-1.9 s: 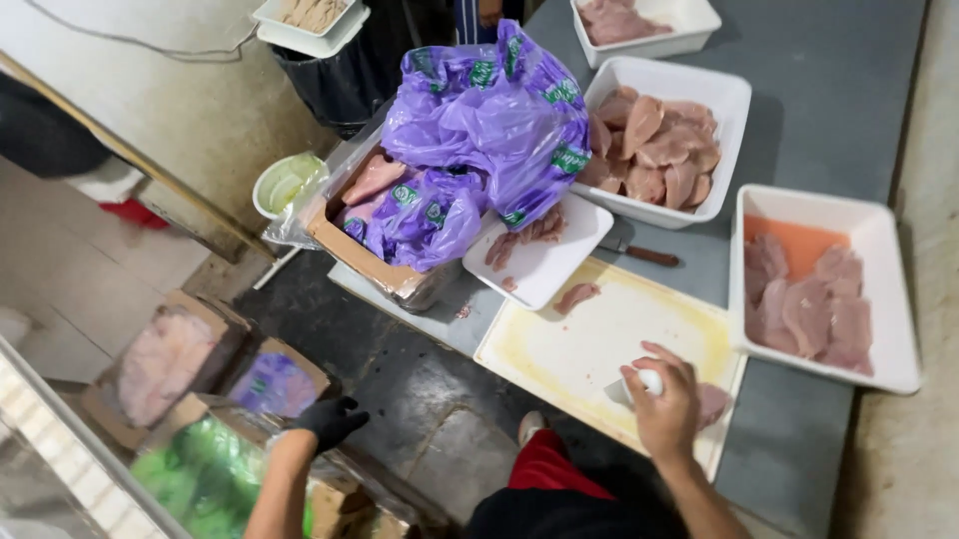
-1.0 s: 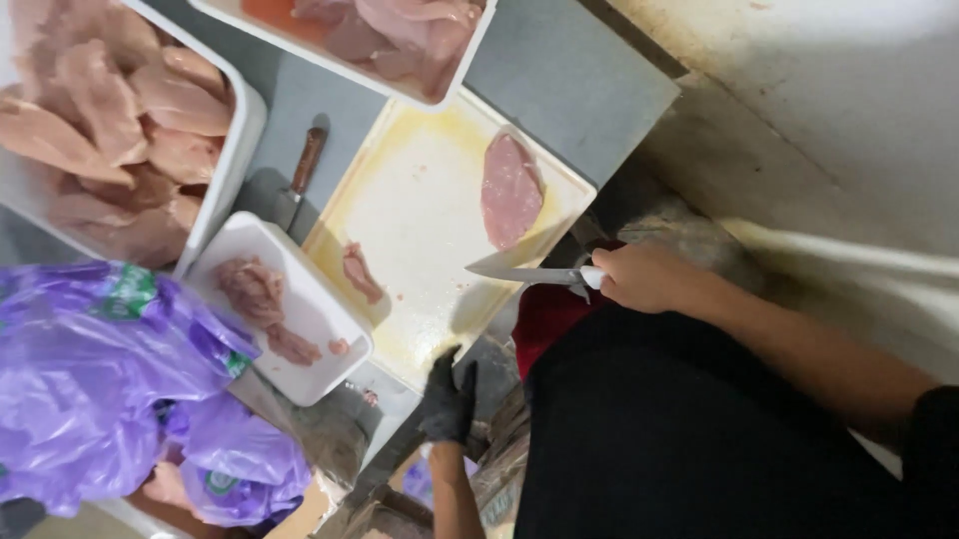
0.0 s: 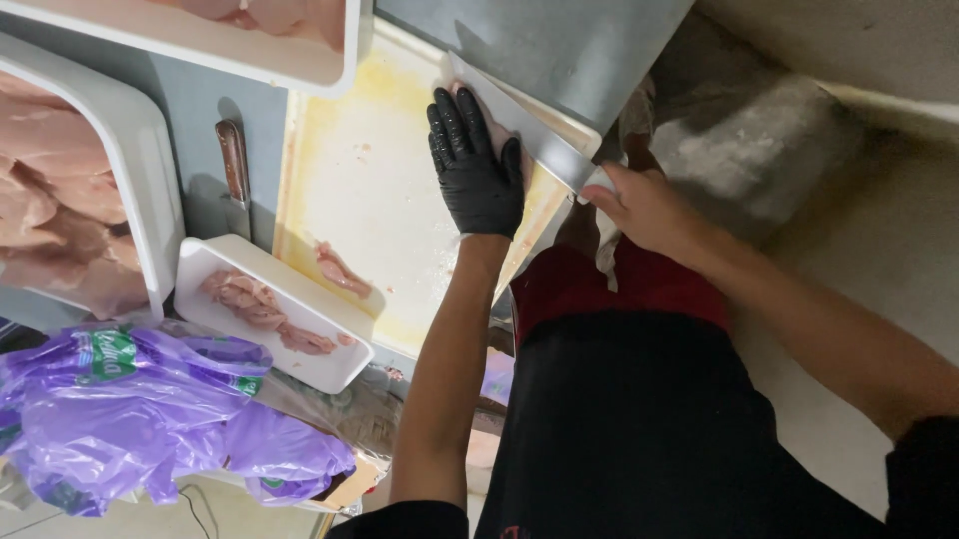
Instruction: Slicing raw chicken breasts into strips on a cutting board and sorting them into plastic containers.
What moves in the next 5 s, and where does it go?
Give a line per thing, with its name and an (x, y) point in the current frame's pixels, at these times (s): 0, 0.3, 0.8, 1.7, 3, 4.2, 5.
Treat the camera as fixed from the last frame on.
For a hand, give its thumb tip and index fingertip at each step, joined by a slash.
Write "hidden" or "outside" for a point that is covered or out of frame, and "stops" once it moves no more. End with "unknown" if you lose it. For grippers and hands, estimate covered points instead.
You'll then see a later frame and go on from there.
white-handled knife: (542, 144) (540, 151) (533, 156) (528, 170) (543, 257) (468, 197) (548, 258)
thin chicken slice: hidden hidden hidden hidden hidden (431, 179) (384, 255)
left hand: (511, 137)/(459, 94) (519, 140)/(471, 96) (522, 135)/(475, 95) (544, 133)/(485, 93) (514, 143)/(468, 92) (379, 185)/(382, 182) (341, 278)/(352, 265)
right hand: (586, 193)/(603, 204) (586, 199)/(606, 211) (579, 196)/(605, 205) (570, 201)/(590, 197) (589, 289)/(612, 305) (511, 244)/(535, 224) (585, 296)/(593, 299)

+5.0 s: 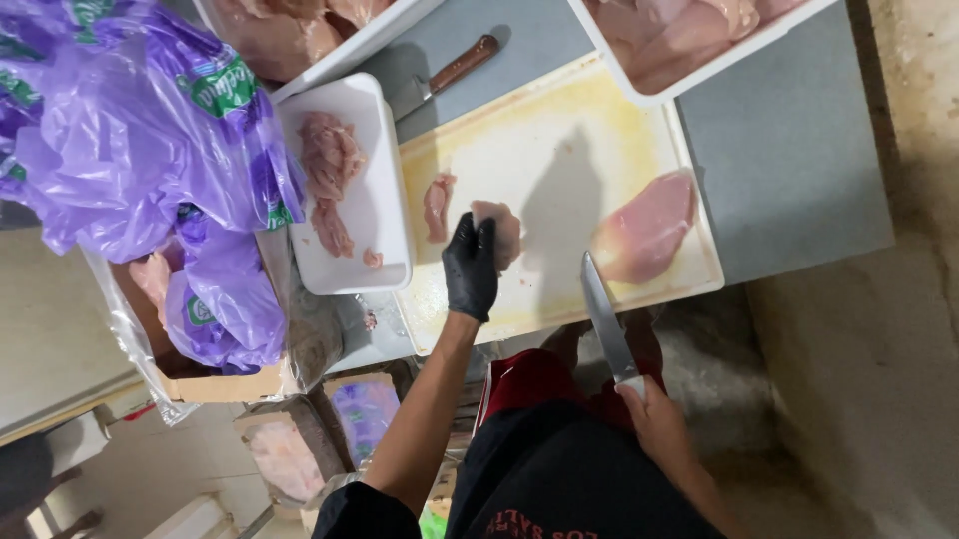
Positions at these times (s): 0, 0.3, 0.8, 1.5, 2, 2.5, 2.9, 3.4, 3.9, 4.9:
white-handled knife: (613, 341) (610, 348) (648, 346) (547, 336) (593, 301) (598, 294) (606, 298) (577, 316) (629, 308) (733, 278)
raw chicken breast: (647, 228) (647, 228) (647, 228) (647, 228) (647, 228) (647, 228) (647, 228) (647, 228) (647, 228) (666, 211)
thin chicken slice: (499, 235) (536, 239) outside outside stops
left hand: (487, 221)/(494, 221) (500, 213)/(505, 215) outside (426, 352)/(430, 343) (434, 391)/(432, 387) (422, 368)/(428, 369) (449, 401)/(446, 395) (466, 401)/(461, 425) (486, 422)/(484, 431) (676, 257)/(681, 213)
right hand: (623, 389)/(619, 397) (633, 398)/(629, 404) (672, 391)/(679, 408) (575, 375)/(600, 371) (613, 364)/(631, 324) (610, 361)/(640, 334) (620, 376)/(647, 345) (603, 368)/(623, 351) (662, 345)/(681, 363) (760, 325)/(753, 332)

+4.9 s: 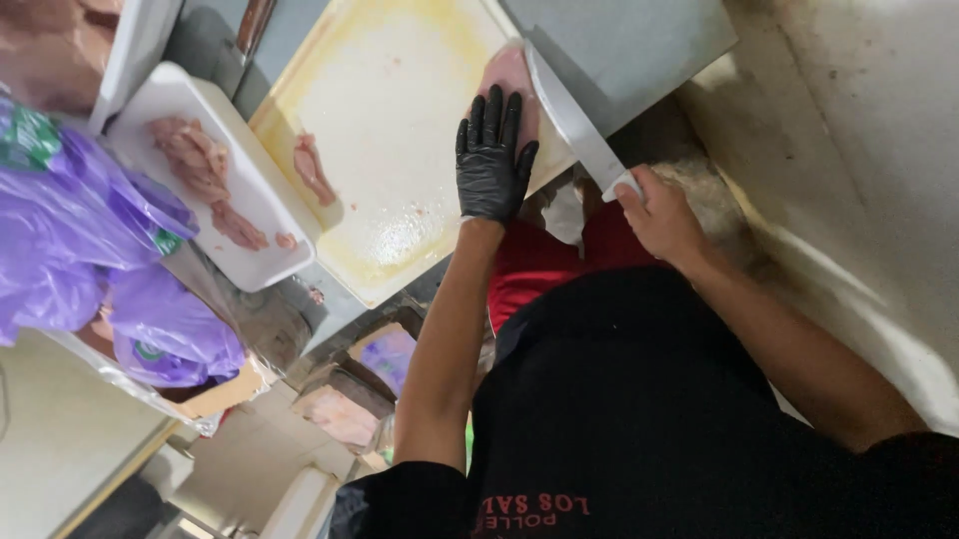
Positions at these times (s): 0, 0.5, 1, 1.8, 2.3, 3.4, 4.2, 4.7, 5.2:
white-handled knife: (587, 142) (571, 102) (566, 119) (548, 136) (552, 151) (560, 211) (565, 191) (569, 174) (520, 147)
raw chicken breast: (509, 97) (508, 103) (507, 105) (511, 104) (508, 105) (512, 110) (501, 93) (504, 106) (485, 132)
left hand: (532, 141)/(517, 96) (530, 124)/(513, 67) (532, 125)/(511, 68) (533, 128)/(508, 74) (529, 123)/(509, 70) (554, 122)/(511, 64) (498, 68)/(468, 58) (481, 76)/(456, 59) (460, 79)/(451, 101)
right hand: (620, 180)/(623, 186) (574, 166)/(593, 174) (586, 172)/(604, 176) (566, 183)/(580, 178) (582, 210)/(592, 215) (599, 220)/(611, 219) unknown

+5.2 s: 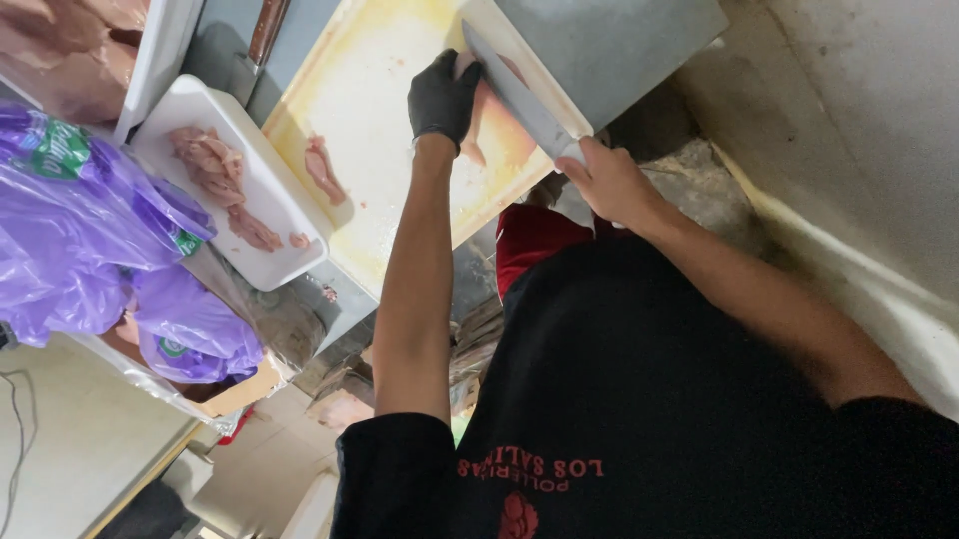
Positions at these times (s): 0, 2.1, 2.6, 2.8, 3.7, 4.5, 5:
white-handled knife: (535, 117) (525, 137) (490, 133) (486, 99) (443, 269) hidden hidden
raw chicken breast: (498, 117) outside stops
left hand: (473, 64)/(464, 86) (381, 226)/(368, 210) (401, 398)/(387, 388) (396, 431)/(380, 421) (381, 463)/(375, 451) (371, 444)/(365, 432) (373, 454)/(370, 443)
right hand: (561, 162)/(582, 173) (582, 147)/(597, 143) (570, 103)/(560, 71) (571, 61)/(556, 34) (393, 364)/(395, 363) outside (375, 327)/(344, 272)

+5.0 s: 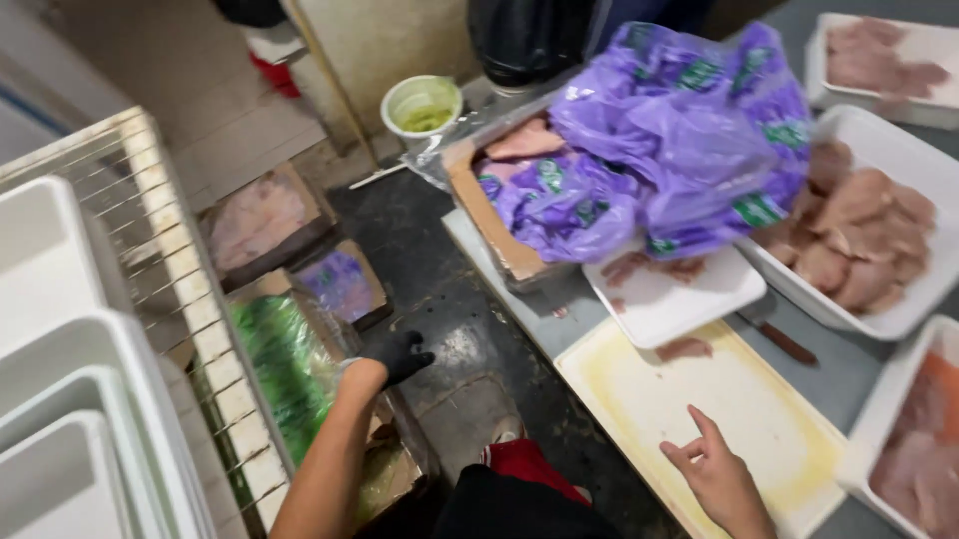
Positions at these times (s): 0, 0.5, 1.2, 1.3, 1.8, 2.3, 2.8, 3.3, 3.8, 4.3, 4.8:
white-handled knife: hidden (752, 502) (785, 534) (791, 538) outside outside outside outside outside outside (705, 508)
plump raw chicken breast: (946, 481) (946, 481) (946, 481) (946, 481) (946, 481) (859, 422) (889, 426) (730, 414) (740, 415) (730, 417) (713, 413)
left hand: (432, 354)/(420, 338) (431, 352)/(421, 333) (536, 407)/(528, 387) (559, 412)/(552, 392) (938, 519)/(918, 477) (817, 429)/(803, 432) (859, 425)/(874, 407) (697, 431)/(709, 414) (709, 413)/(718, 408) (714, 400)/(709, 397) (658, 418)/(699, 394)
right hand: (666, 441)/(690, 409) outside outside outside outside outside outside outside outside outside outside

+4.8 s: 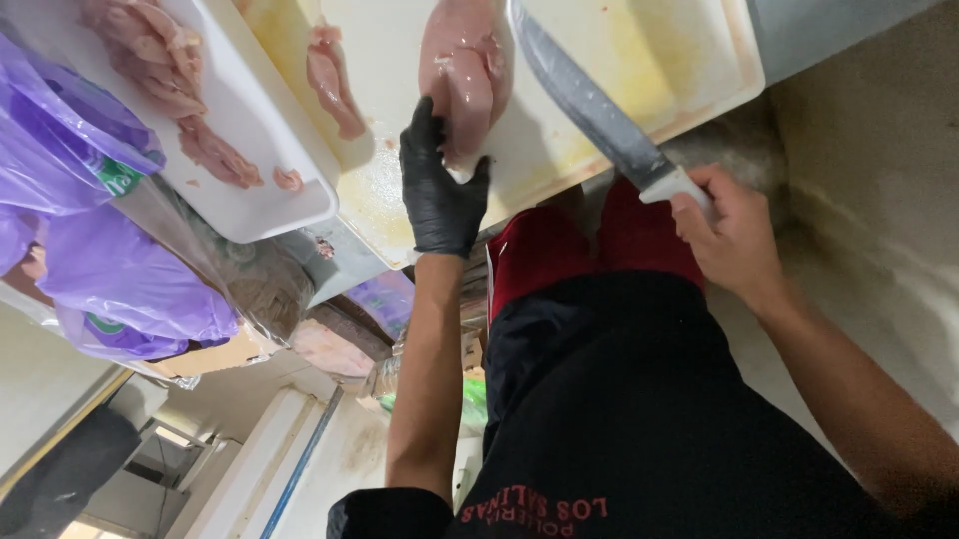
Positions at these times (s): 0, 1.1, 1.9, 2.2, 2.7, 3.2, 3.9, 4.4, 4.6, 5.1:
white-handled knife: (622, 138) (455, 88) (500, 178) (618, 222) (687, 114) (657, 75) (648, 84) (664, 116) (656, 121) (675, 115)
plump raw chicken breast: (465, 75) (453, 46) (466, 67) stops
small chicken fillet strip: hidden (433, 87) (366, 123) (334, 47) (581, 4) outside outside outside outside (581, 1)
left hand: (476, 164)/(430, 100) (444, 106)/(432, 99) (335, 124)/(334, 79) (395, 78)/(343, 48) (596, 109)/(557, 46) (595, 1)/outside (595, 3)/outside outside (540, 1)/outside (555, 6)/(546, 4)
right hand: (677, 195)/(672, 194) (521, 146)/(541, 137) (567, 208)/(576, 202) (680, 252)/(686, 241) (728, 184)/(743, 126) (694, 150)/(700, 88) (689, 162)/(691, 93) (720, 185)/(710, 124) (727, 211)/(713, 153) (743, 207)/(737, 144)

